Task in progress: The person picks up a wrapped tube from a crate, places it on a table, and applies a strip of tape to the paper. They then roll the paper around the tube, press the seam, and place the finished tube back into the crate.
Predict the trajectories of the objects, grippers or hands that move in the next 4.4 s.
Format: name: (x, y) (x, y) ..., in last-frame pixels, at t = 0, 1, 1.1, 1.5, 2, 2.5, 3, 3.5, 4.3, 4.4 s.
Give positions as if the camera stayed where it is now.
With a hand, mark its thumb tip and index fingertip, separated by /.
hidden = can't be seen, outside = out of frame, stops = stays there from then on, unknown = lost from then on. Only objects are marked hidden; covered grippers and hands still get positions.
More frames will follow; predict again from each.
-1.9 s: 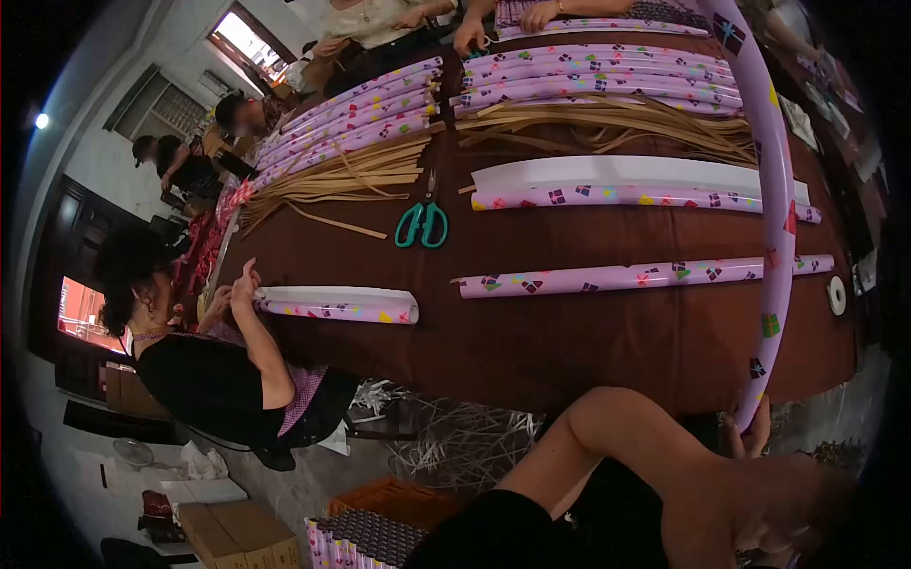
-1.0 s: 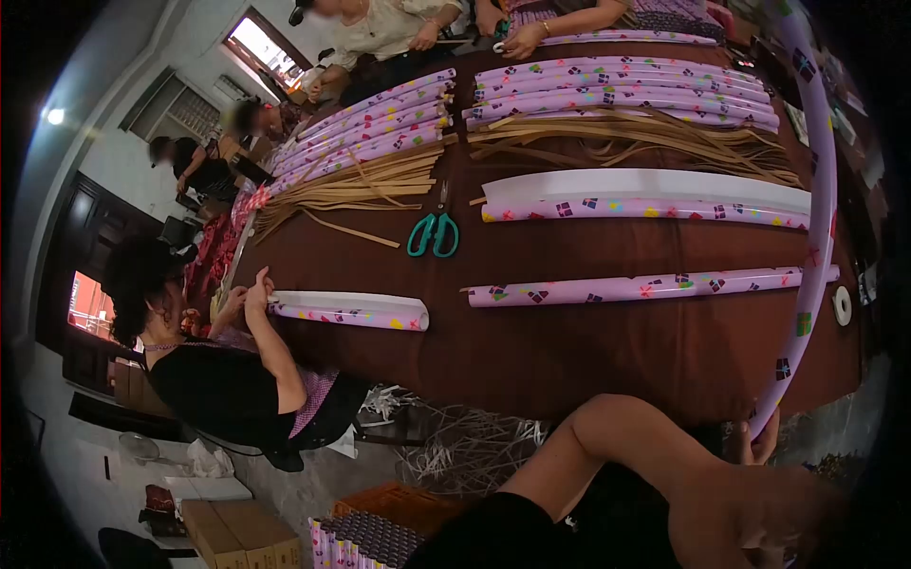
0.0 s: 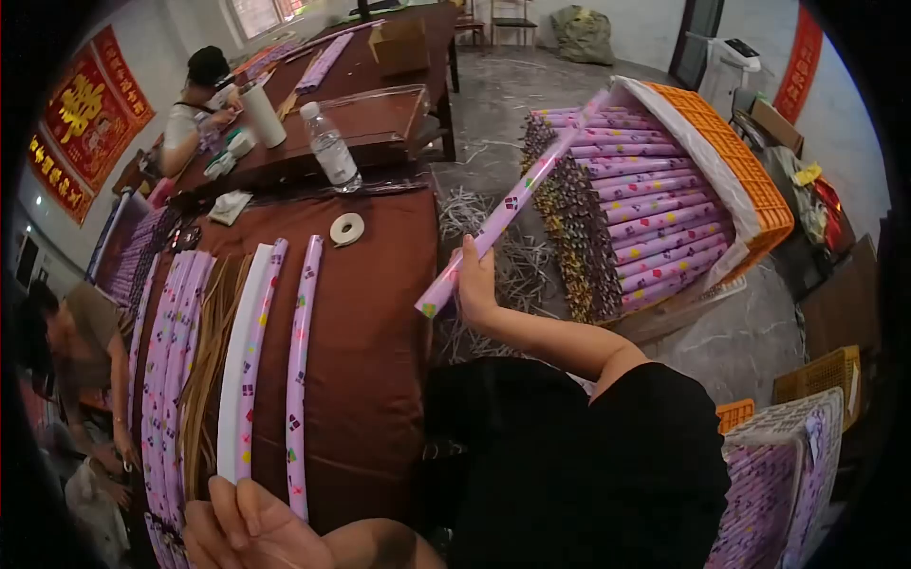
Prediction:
purple patterned wrapped tube: (521, 193) (579, 164) (590, 160) (602, 156) (604, 156) (617, 150) hidden hidden hidden hidden
right hand: (468, 236)/(463, 246) (522, 156)/(531, 172) (531, 153)/(538, 167) (539, 164)/(541, 173) (504, 197)/(501, 167) (534, 189)/(522, 163) (567, 190)/(556, 162) (565, 189)/(554, 162) (552, 194)/(548, 167) (550, 209)/(545, 183)

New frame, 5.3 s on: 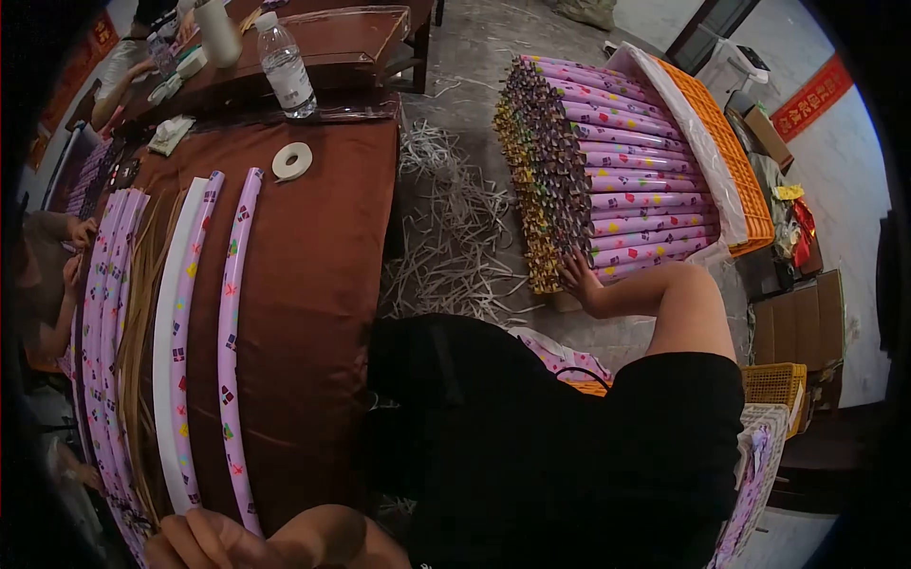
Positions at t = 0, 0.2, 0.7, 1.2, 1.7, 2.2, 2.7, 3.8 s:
purple patterned wrapped tube: (228, 339) (228, 339) (228, 339) (228, 339) (231, 380) (231, 390) (232, 397) (232, 377)
right hand: (563, 311)/(550, 295) (561, 324)/(550, 308) (448, 360)/(441, 351) (252, 448)/(255, 436) (231, 393)/(215, 382) (236, 389)/(215, 381) (220, 391)/(195, 362) (223, 285)/(202, 272)

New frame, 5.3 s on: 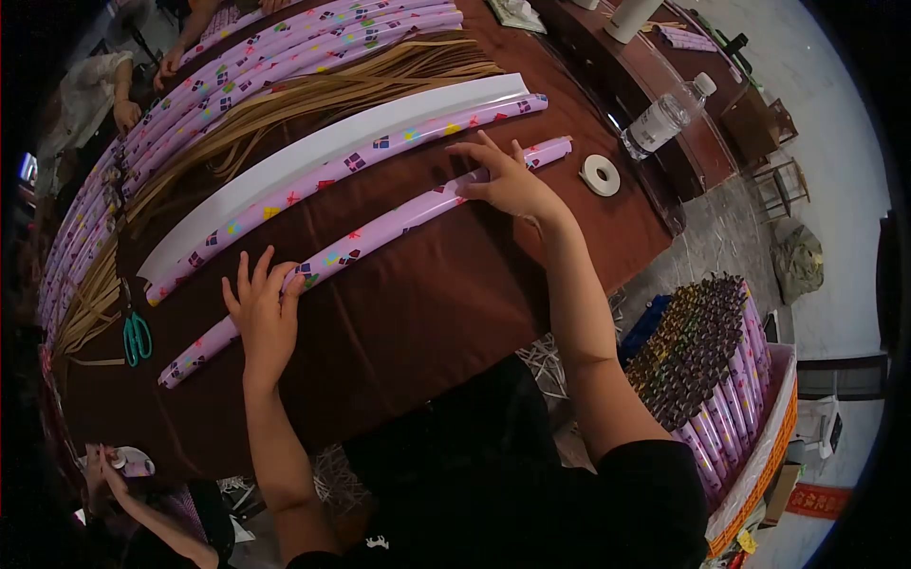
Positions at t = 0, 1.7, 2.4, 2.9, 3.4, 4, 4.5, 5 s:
purple patterned wrapped tube: (370, 238) (363, 241) (371, 236) (377, 232) (388, 225) (348, 248) (328, 256) (310, 267)
right hand: (462, 195)/(450, 151) (423, 215)/(414, 165) (447, 190)/(466, 133) (533, 149)/(548, 110) (561, 141)/(577, 120) (540, 128)/(562, 113) (483, 142)/(494, 111) (462, 213)/(450, 169)

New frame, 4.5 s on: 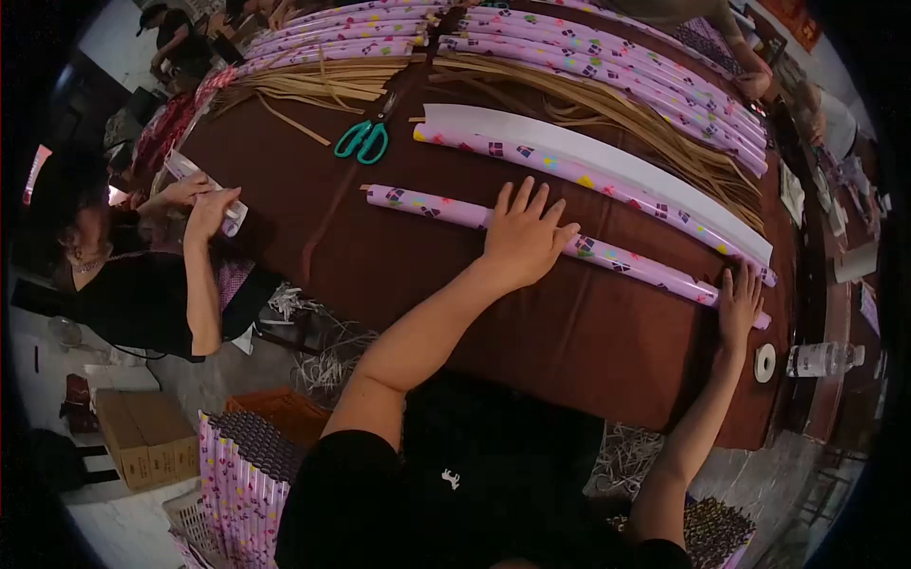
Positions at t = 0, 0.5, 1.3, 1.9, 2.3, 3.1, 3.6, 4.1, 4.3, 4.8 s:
purple patterned wrapped tube: (587, 249) (579, 244) (599, 270) (588, 267) (589, 262) outside outside outside outside outside
left hand: (569, 229)/(558, 202) (570, 240)/(565, 206) (579, 264)/(606, 229) (576, 231)/(599, 205) (590, 240)/(589, 188) unknown
right hand: (726, 275)/(745, 261) (690, 309)/(707, 275) (660, 428)/(670, 411) (581, 455)/(586, 444) (585, 458)/(599, 441) (704, 547)/(698, 536) (710, 541)/(709, 527) outside/(684, 560) outside/(677, 568) (689, 555)/(687, 544)

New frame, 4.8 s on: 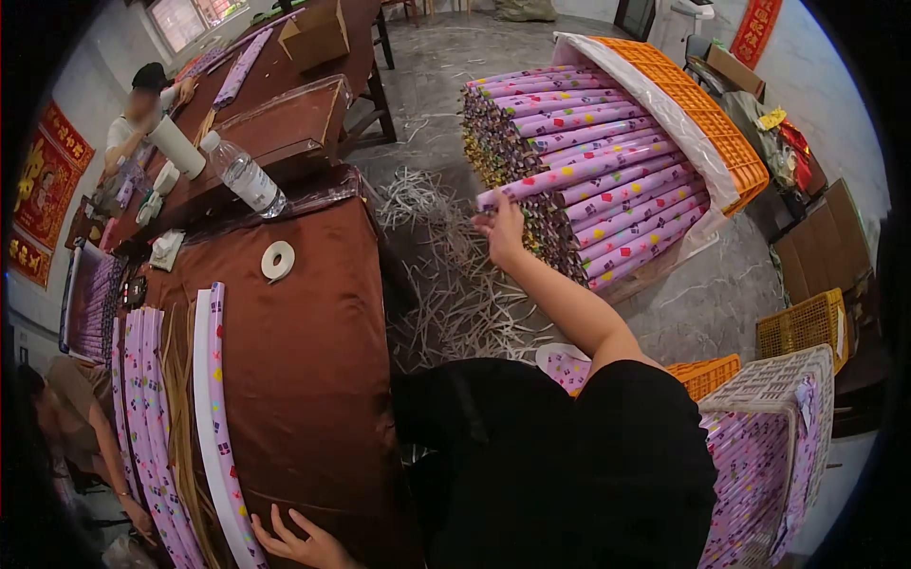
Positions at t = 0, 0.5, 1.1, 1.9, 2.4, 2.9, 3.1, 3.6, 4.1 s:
purple patterned wrapped tube: (581, 171) (609, 162) hidden hidden hidden hidden hidden hidden hidden
tube with loose purple wrapping paper: (216, 420) (216, 420) (216, 420) (216, 420) (216, 420) (241, 441) (278, 472) (347, 464) (365, 464)
right hand: (500, 189)/(491, 197) (542, 171)/(528, 170) (361, 360)/(369, 374) (446, 526)/(447, 523) (271, 519)/(261, 520) (240, 450)/(227, 448) (278, 481)/(263, 479) (332, 474)/(315, 471) (353, 467)/(329, 473)

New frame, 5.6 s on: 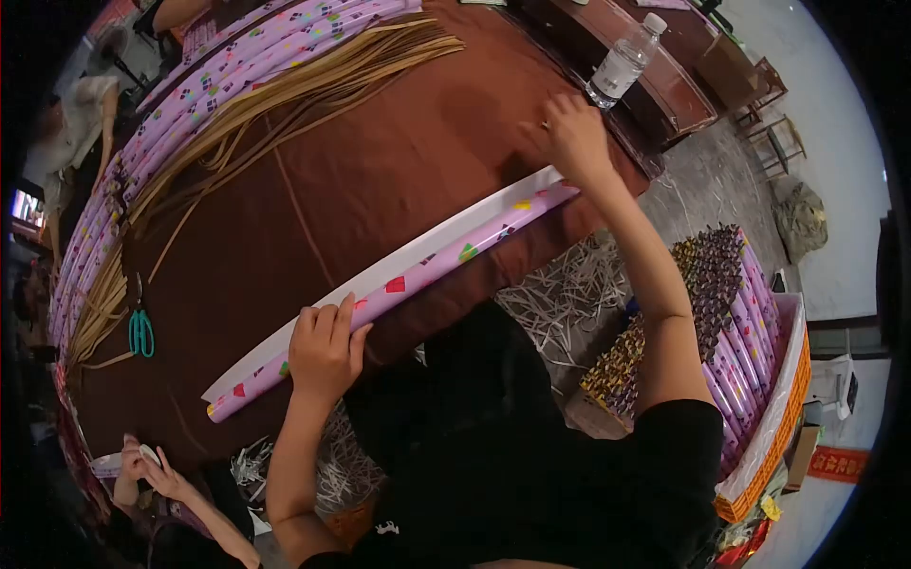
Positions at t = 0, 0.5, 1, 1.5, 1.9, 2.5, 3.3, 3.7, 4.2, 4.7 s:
tube with loose purple wrapping paper: (399, 284) (350, 314) (350, 315) (331, 336) (334, 336) (352, 327) (346, 331) (353, 323) (347, 324) (328, 335)
white tape roll: (559, 128) (508, 129) (263, 355) (264, 363) (262, 357) (272, 345) (259, 341) (260, 335) (253, 339) (242, 349)
left hand: (361, 327)/(351, 297) (361, 333)/(335, 296) (365, 335)/(345, 308) (253, 385)/(227, 381) (235, 402)/(215, 397) (214, 399)/(196, 384) (207, 397)/(191, 393) (209, 394)/(193, 389) (203, 395)/(185, 389) (229, 400)/(223, 391)
right hand: (523, 129)/(545, 115) (494, 152)/(500, 141) (244, 368)/(260, 367) (255, 382)/(250, 370) (248, 393)/(232, 372) (262, 387)/(251, 380) (258, 399)/(244, 372) (261, 397)/(248, 366) (254, 400)/(242, 369) (240, 408)/(234, 379)

